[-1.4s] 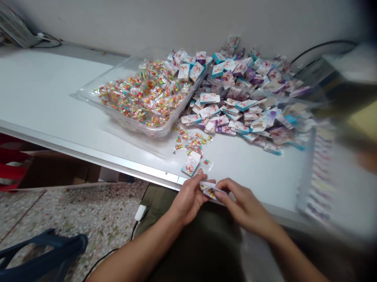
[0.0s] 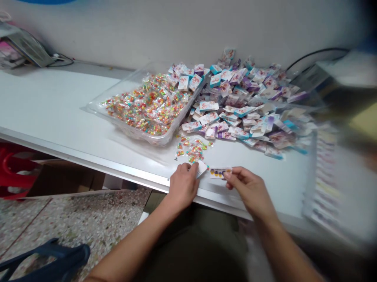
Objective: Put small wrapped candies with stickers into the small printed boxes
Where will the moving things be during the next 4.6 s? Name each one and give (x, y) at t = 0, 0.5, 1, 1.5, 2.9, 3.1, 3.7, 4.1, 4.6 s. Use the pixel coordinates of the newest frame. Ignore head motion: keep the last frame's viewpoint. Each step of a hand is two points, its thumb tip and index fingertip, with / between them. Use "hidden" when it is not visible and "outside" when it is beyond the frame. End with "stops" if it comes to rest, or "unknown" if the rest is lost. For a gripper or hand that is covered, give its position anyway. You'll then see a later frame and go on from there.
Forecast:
small printed box with teal sides: (200, 169) (207, 182) (196, 177) (201, 180) (194, 187) (193, 186) (192, 181) (191, 180) (197, 180)
colorful sticker strip: (220, 173) (213, 178) hidden hidden hidden hidden hidden hidden hidden
small wrapped candy packet: (209, 168) (209, 168) (207, 168) (201, 173) hidden hidden hidden hidden hidden
left hand: (197, 179)/(198, 167) (201, 189)/(209, 175) (192, 188)/(197, 174) (197, 187)/(202, 173) (193, 185)/(190, 182) (194, 183)/(191, 182) (194, 185)/(194, 178) (191, 182)/(194, 176) (188, 186)/(195, 175)
right hand: (224, 172)/(224, 174) (216, 180)/(219, 184) (210, 168)/(211, 165) (207, 173)/(209, 174) (198, 186)/(195, 182) (196, 185)/(195, 180) (199, 181)/(191, 178) (201, 184)/(193, 177) (202, 185)/(194, 178)

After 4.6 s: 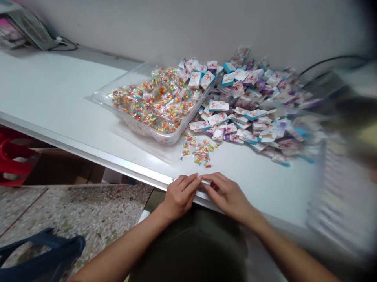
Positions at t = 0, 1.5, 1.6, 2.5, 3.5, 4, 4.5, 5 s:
small printed box with purple sides: hidden (207, 164) (202, 170) (204, 170) (198, 173) stops
colorful sticker strip: hidden hidden hidden hidden (217, 213) (217, 209) (223, 199) (220, 190)
left hand: (195, 188)/(203, 177) (220, 170)/(212, 166) (208, 175)/(200, 166) (205, 175)/(198, 160) (230, 198)/(232, 198) (224, 200)/(220, 199) (223, 192)/(219, 192) (220, 189)/(219, 185)
right hand: (209, 188)/(201, 180) (216, 184)/(211, 173) (264, 175)/(256, 167) unknown

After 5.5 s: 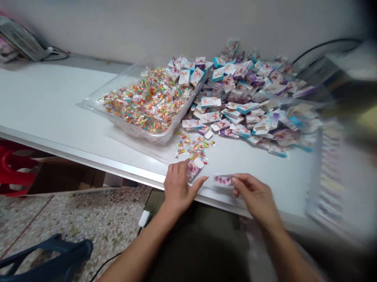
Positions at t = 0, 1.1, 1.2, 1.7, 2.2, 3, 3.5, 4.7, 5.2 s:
small printed box with purple sides: (194, 169) (202, 181) (204, 182) (202, 179) (199, 176) (202, 179) (201, 178) (194, 189) (197, 190)
colorful sticker strip: (224, 180) (214, 175) (213, 180) hidden hidden hidden hidden hidden hidden
small wrapped candy packet: hidden hidden hidden (213, 164) (210, 162) (207, 172) (203, 172) hidden hidden
left hand: (205, 178)/(195, 164) (204, 186)/(206, 172) (205, 187)/(207, 174) (201, 185)/(204, 173) (199, 182)/(201, 169) (204, 184)/(205, 169) (203, 183)/(201, 168) (198, 188)/(198, 183) (199, 186)/(198, 184)
right hand: (230, 180)/(229, 181) (223, 175)/(222, 176) (222, 178)/(220, 180) (212, 161)/(210, 161) (210, 158)/(213, 159) (210, 174)/(210, 173) (211, 175)/(203, 171) (207, 193)/(196, 190) (201, 189)/(202, 184)

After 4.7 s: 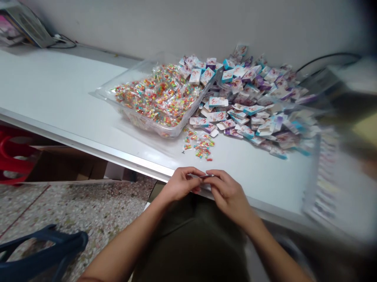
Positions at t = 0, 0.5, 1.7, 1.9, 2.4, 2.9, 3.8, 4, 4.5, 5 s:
small printed box with purple sides: (203, 180) (205, 181) (203, 174) (204, 175) (205, 176) (201, 174) (219, 60) stops
small printed box with purple sides: (210, 129) (210, 129) (210, 129) (210, 129) (210, 129) (210, 129) (213, 129) (223, 125) (202, 167) (197, 159)
left hand: (206, 179)/(205, 176) (207, 177)/(206, 176) (205, 178)/(205, 170) (205, 174)/(205, 170) (207, 174)/(206, 171) (205, 177)/(207, 171) (203, 170)/(203, 168) (201, 170)/(204, 168) (206, 168)/(204, 168) (198, 157)/(193, 150)
right hand: (214, 185)/(204, 182) (209, 180)/(209, 177) (211, 175)/(205, 170) (212, 178)/(204, 171) (212, 184)/(204, 170) (212, 182)/(201, 171) (219, 135)/(213, 132) (225, 132)/(222, 133) (292, 162)/(291, 153) (331, 164)/(336, 156)

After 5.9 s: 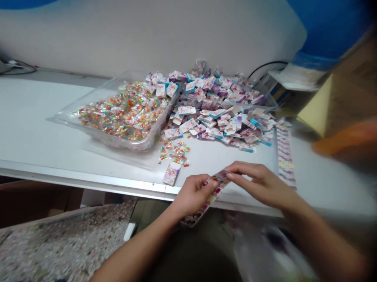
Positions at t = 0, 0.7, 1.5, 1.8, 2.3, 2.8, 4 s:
colorful sticker strip: (209, 196) (189, 198) (191, 196) (192, 190) (187, 186) (188, 187) (192, 167)
left hand: (221, 183)/(217, 195) (193, 190)/(193, 181) (195, 190)/(191, 190) (189, 181)/(192, 187) (187, 185)/(189, 183) (187, 187)/(189, 189) (176, 181)/(177, 171)
right hand: (227, 177)/(221, 179) (196, 184)/(193, 179) (196, 183)/(195, 184) (193, 190)/(193, 193) (193, 188)/(189, 188) (193, 186)/(189, 188) (198, 165)/(200, 169)

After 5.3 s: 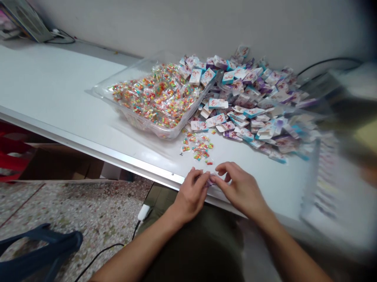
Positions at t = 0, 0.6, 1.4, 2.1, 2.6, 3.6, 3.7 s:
small printed box with purple sides: (207, 180) (198, 175) (202, 180) (199, 179) (199, 181) (196, 183) (196, 184)
small wrapped candy packet: (209, 163) (209, 164) (206, 175) (202, 175) hidden hidden hidden
left hand: (205, 187)/(212, 174) (198, 182)/(200, 172) (203, 183)/(204, 169) (201, 183)/(200, 170) (199, 187)/(200, 175) (199, 181)/(195, 179) (198, 181)/(195, 179)
right hand: (214, 176)/(215, 175) (212, 162)/(213, 164) (212, 174)/(212, 177) (209, 176)/(207, 179) (204, 177)/(202, 180) (204, 193)/(198, 185) (204, 192)/(198, 185)

